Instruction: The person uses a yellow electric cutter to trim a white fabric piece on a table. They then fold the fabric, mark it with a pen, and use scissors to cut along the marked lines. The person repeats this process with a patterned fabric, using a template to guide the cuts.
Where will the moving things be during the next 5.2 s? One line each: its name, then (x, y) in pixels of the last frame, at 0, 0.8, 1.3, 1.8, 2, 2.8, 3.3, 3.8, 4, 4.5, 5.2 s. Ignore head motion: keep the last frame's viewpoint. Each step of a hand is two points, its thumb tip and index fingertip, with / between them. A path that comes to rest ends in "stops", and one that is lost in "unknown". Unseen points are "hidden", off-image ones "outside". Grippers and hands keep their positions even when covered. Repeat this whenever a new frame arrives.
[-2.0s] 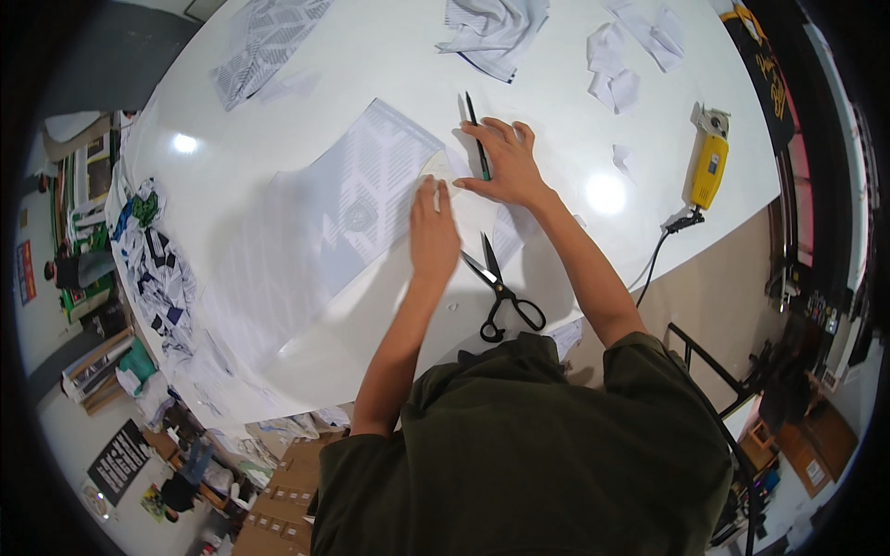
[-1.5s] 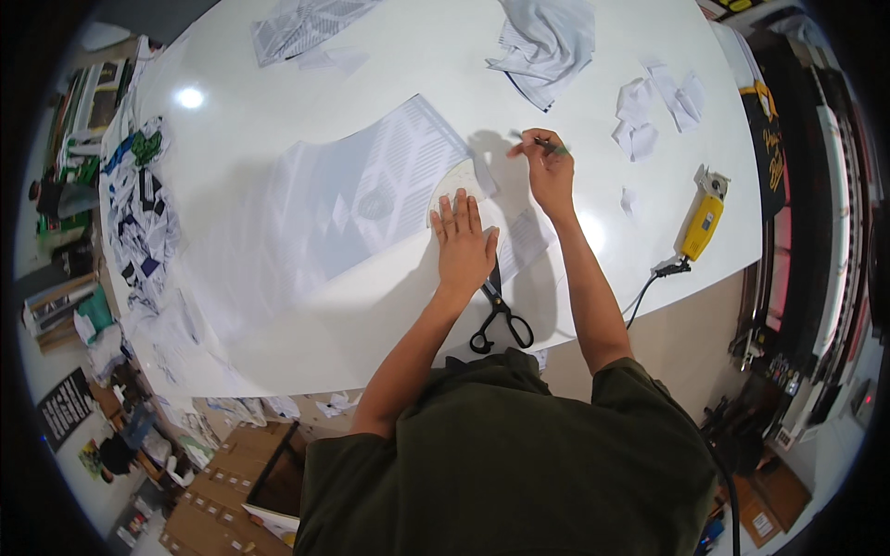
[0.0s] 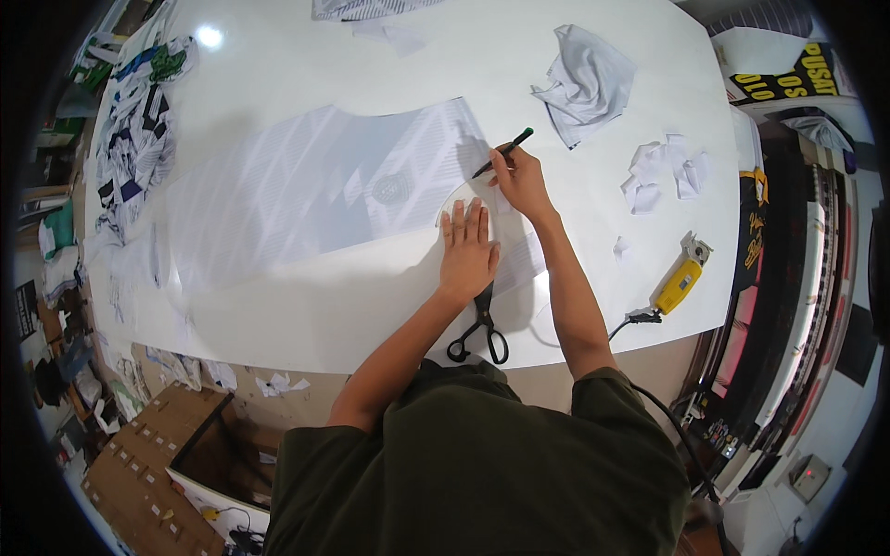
translucent curved template: (463, 203) (545, 223) (552, 230) stops
dark green pen: (502, 153) (595, 295) stops
black tailor scissors: (483, 317) (481, 317) (484, 315) (461, 334) (433, 323) (425, 269) (422, 269) (422, 259) (419, 259) (416, 244) (412, 231)
left hand: (497, 246)/(482, 210) (540, 258)/(548, 232) (391, 197)/(388, 173) (300, 228)/(277, 177) (299, 247)/(276, 183) stops
right hand: (493, 155)/(493, 160) (496, 336)/(505, 332) (468, 342)/(490, 334) (467, 338)/(460, 340) (441, 320)/(434, 333) (420, 272)/(427, 291) (415, 275)/(421, 291) (418, 257)/(420, 279) (413, 260)/(418, 277) (414, 241)/(413, 262) (412, 225)/(410, 248)

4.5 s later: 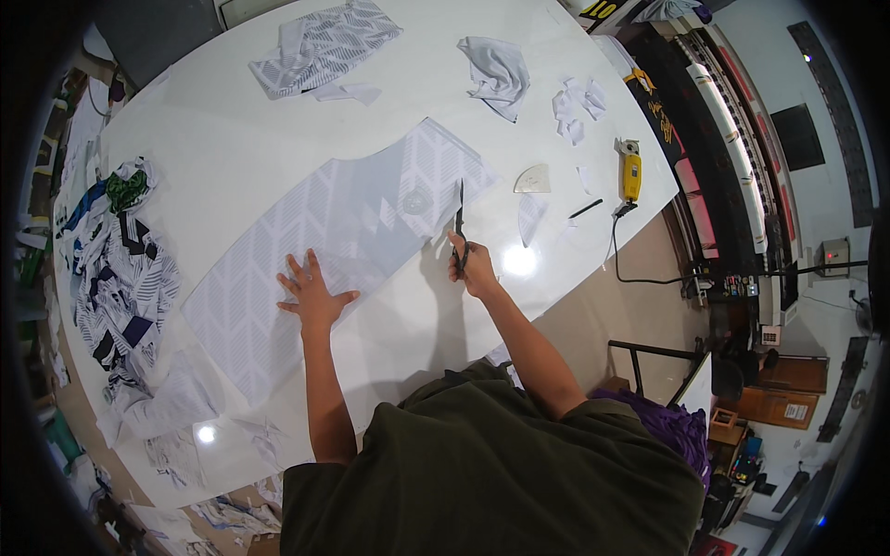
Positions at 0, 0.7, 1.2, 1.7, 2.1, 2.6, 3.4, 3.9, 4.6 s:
black tailor scissors: (459, 229) (452, 222) (450, 214) (451, 207) (455, 218) (467, 213) (458, 218) (456, 198) (453, 196)
right hand: (453, 233)/(456, 253) (445, 222)/(448, 242) (441, 210)/(442, 232) (445, 203)/(442, 226) (448, 221)/(448, 247) (463, 214)/(459, 235) (453, 223)/(449, 244) (447, 199)/(446, 222) (441, 198)/(443, 221)

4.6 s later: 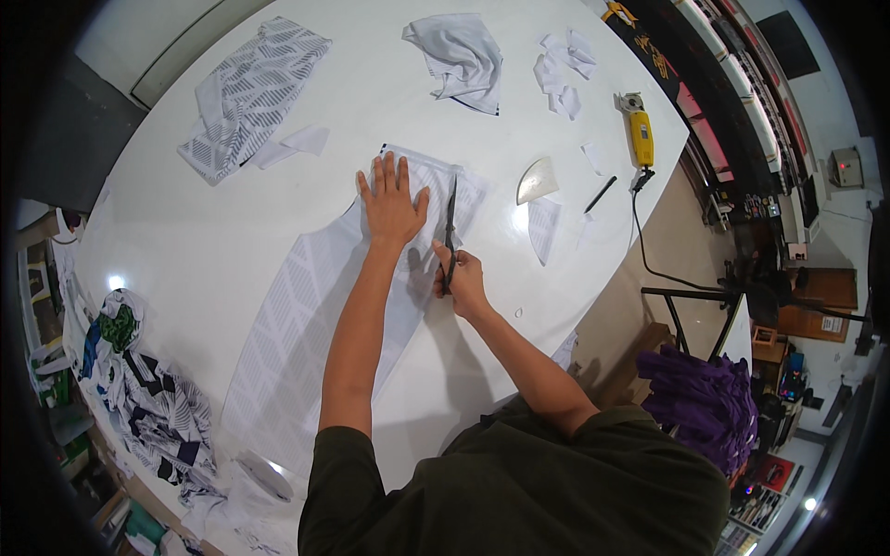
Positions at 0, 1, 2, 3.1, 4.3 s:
black tailor scissors: (449, 234) (474, 287) (477, 268) (447, 229) (443, 219)
left hand: (423, 190)/(401, 159) (390, 154)/(377, 152) (398, 163)/(386, 146) (427, 206)/(415, 169) unknown
right hand: (436, 243)/(445, 264) (470, 306)/(481, 322) (471, 282)/(479, 302) (438, 235)/(441, 259) (435, 218)/(437, 247)

